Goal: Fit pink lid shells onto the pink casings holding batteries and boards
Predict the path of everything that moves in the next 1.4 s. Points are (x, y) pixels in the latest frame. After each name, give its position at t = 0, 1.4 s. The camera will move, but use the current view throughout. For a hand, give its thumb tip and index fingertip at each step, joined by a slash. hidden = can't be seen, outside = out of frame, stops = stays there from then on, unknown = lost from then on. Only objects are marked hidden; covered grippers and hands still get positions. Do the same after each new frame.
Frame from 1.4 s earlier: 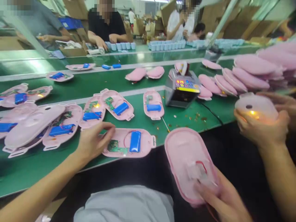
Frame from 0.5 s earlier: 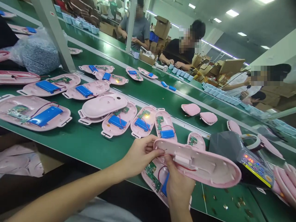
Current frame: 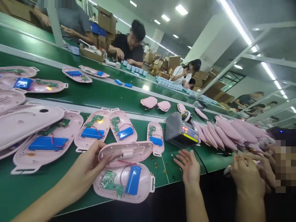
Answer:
pink lid shell with red wire: (126, 153) (110, 153)
left hand: (111, 154)/(106, 156) (111, 157)/(113, 153)
right hand: (189, 150)/(183, 152) (115, 147)/(115, 149)

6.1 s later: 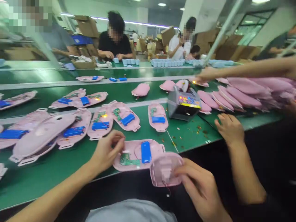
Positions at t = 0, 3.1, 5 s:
left hand: (124, 139)/(124, 141) (118, 129)/(123, 127) (121, 130)/(123, 134)

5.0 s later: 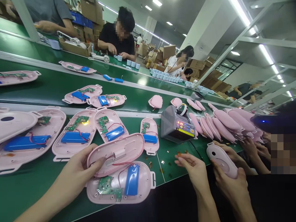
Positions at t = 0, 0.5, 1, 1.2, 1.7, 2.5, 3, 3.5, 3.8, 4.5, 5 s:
pink lid shell with red wire: (116, 155) (116, 155) (116, 155) (116, 155) (107, 160) (113, 160) (110, 161) (117, 158) (115, 156) (106, 156) (110, 154)
amber tape strip: hidden hidden hidden hidden (101, 160) (100, 163) (96, 162) (94, 161) (93, 159) (90, 156) (98, 152)

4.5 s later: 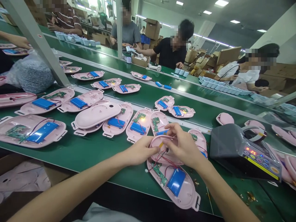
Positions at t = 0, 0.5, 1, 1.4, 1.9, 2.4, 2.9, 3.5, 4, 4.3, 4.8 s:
pink lid shell with red wire: (164, 150) (167, 149) (165, 146) (175, 151) (180, 156) (173, 159) (168, 154) (170, 154) (174, 156) (173, 156) (164, 152)
amber tape strip: (160, 146) (162, 145) (166, 143) (179, 149) (179, 149) (173, 153) (170, 151) (167, 149) (167, 149) (167, 149) hidden
left hand: (164, 148)/(163, 153) (163, 149)/(165, 143) (165, 147)/(165, 142) (158, 171)/(173, 147) (159, 170)/(160, 177) (163, 155)/(168, 158) (170, 155)/(168, 148) (168, 153)/(167, 148) (171, 151)/(165, 144) (170, 153)/(164, 147) (161, 151)/(162, 145)
right hand: (166, 140)/(165, 132) (164, 141)/(170, 143) (174, 152)/(166, 147) (176, 139)/(175, 146) (185, 138)/(184, 148) (182, 145)/(180, 152) (167, 143)/(175, 144) (170, 154)/(167, 142) (255, 171)/(243, 170) (196, 150)/(191, 151) (163, 146)/(161, 150)

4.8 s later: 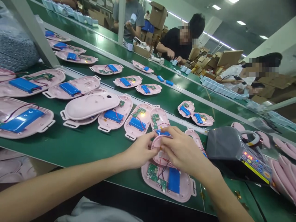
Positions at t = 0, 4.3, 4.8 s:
right hand: (164, 145)/(161, 148) (23, 190)/(11, 174) (187, 91)/(187, 94)

